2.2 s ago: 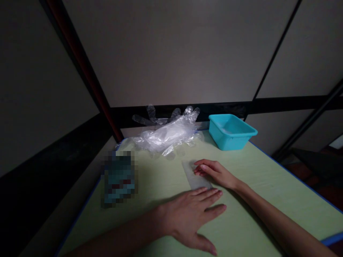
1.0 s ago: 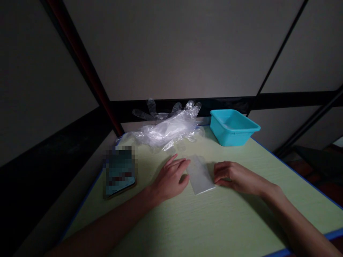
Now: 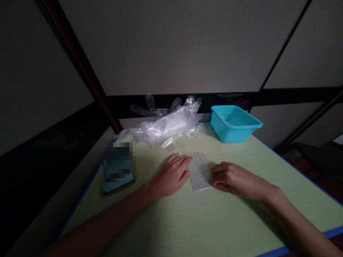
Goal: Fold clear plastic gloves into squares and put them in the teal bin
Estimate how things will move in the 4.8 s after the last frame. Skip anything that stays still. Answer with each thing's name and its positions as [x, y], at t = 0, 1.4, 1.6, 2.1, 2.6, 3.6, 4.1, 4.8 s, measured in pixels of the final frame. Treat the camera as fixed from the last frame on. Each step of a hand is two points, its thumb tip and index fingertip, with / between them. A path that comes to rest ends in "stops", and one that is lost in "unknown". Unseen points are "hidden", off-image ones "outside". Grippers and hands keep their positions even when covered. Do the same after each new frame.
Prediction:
clear plastic glove: [200, 172] [199, 168] [198, 169] [195, 168] [196, 165] [194, 162] [190, 163] [191, 164]
left hand: [190, 172]/[194, 161] [194, 182]/[193, 183] [194, 181]/[194, 184] [193, 181]/[193, 185] [190, 175]/[189, 177] [188, 169]/[183, 147] [188, 169]/[184, 148] [186, 172]/[191, 159]
right hand: [214, 185]/[218, 193] [218, 181]/[214, 181] [214, 188]/[207, 179] [211, 183]/[202, 180] [207, 167]/[209, 171] [201, 154]/[201, 148] [194, 180]/[188, 161] [193, 184]/[190, 158]

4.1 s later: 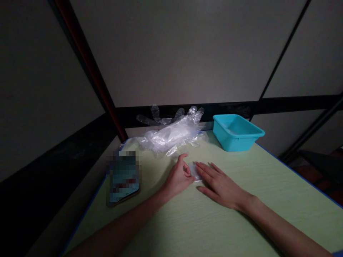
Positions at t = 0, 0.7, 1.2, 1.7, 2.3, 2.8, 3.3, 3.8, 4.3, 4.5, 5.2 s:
clear plastic glove: [196, 171] [197, 173] [200, 174] [199, 174] [201, 173] [200, 173] [198, 173] [200, 172] [199, 171] [196, 173] [203, 176]
left hand: [193, 178]/[189, 157] [192, 181]/[197, 167] [199, 192]/[201, 171] [199, 192]/[201, 171] [200, 194]/[204, 173] unknown
right hand: [200, 190]/[194, 169] [200, 194]/[195, 167] [199, 196]/[196, 167] [200, 196]/[197, 168] [200, 194]/[197, 166] [200, 195]/[197, 168] [201, 194]/[198, 166] [212, 182]/[208, 180] [208, 178]/[205, 177] [207, 177]/[202, 177] [208, 165]/[208, 170]

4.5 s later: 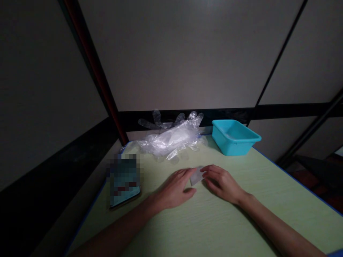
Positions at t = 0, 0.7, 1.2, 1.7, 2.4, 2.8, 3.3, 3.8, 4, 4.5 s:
left hand: [194, 190]/[199, 171] [197, 176]/[191, 177] [196, 175]/[190, 177] [194, 173]/[190, 175] [194, 173]/[190, 175] [196, 174]/[193, 159] [198, 177]/[198, 170] [197, 177]/[197, 165] [197, 177]/[197, 163] [197, 177]/[195, 161]
right hand: [207, 180]/[202, 180] [208, 168]/[208, 173] [208, 166]/[206, 167] [205, 173]/[203, 167] [205, 176]/[201, 164] [205, 174]/[202, 161] [205, 174]/[201, 167] [204, 174]/[201, 161] [204, 174]/[201, 159] [202, 176]/[198, 167]

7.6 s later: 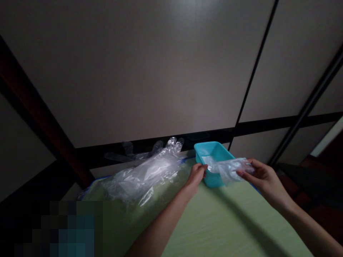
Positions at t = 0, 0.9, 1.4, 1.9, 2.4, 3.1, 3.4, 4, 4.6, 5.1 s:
clear plastic glove: [232, 170] [216, 196] [209, 197] [204, 198] [205, 200] [205, 209] [202, 204] [202, 202] [202, 201] [204, 201]
teal plastic bin: [214, 163] [212, 204] [212, 205] [212, 205] [211, 205] [213, 207] [214, 207] stops
left hand: [208, 165]/[206, 170] [184, 187]/[185, 189] [184, 187]/[185, 188] [184, 187]/[186, 187] [184, 187]/[186, 185] [184, 187]/[185, 187] [184, 187]/[184, 188] stops
right hand: [238, 172]/[238, 167] [220, 191]/[213, 185] [211, 195]/[205, 199] [211, 199]/[206, 201] [222, 205]/[218, 202] [210, 211]/[196, 201] [209, 203]/[194, 197] [203, 207]/[197, 207] [206, 213]/[196, 211] [211, 218]/[198, 216]

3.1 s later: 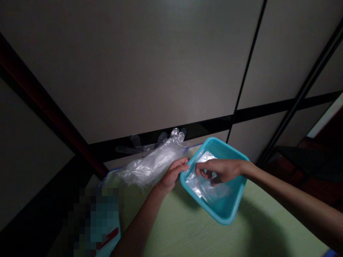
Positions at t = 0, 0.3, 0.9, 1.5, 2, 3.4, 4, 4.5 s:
clear plastic glove: [209, 185] [206, 182] [206, 181] [206, 180] [208, 180] [219, 153] stops
teal plastic bin: [215, 181] [216, 180] [217, 180] [216, 179] [216, 178] [221, 151] [222, 155] [222, 155]
left hand: [190, 167]/[191, 168] [191, 167]/[190, 169] [191, 167]/[188, 169] [190, 167]/[187, 169] [191, 166]/[188, 169] [211, 151]/[209, 158] [192, 185]/[191, 185] [180, 197]/[179, 200]
right hand: [213, 184]/[201, 178] [212, 179]/[199, 175] [207, 183]/[202, 183] [210, 187]/[201, 187] [214, 191]/[203, 190] [235, 148]/[234, 144] [228, 160]/[226, 153] [177, 191]/[171, 177]

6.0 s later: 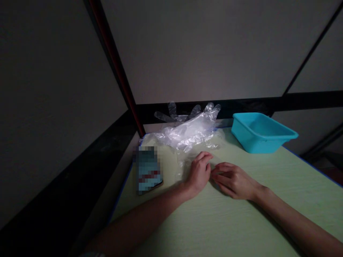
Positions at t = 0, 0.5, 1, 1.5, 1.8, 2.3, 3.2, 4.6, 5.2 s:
clear plastic glove: [199, 160] [215, 172] [226, 192] [223, 187] [223, 188] [226, 193] [227, 193] [227, 190] [227, 190]
left hand: [208, 166]/[217, 159] [223, 185]/[228, 180] [239, 211]/[237, 200] [226, 186]/[219, 167] [229, 191]/[219, 166] [234, 199]/[225, 174] [225, 185]/[218, 166] [226, 187]/[218, 163] [226, 188]/[219, 165]
right hand: [217, 182]/[213, 185] [223, 178]/[215, 177] [219, 171]/[211, 160] [219, 168]/[218, 155] [220, 166]/[219, 154] [218, 165]/[212, 159] [218, 167]/[214, 154] [214, 174]/[209, 157] unknown

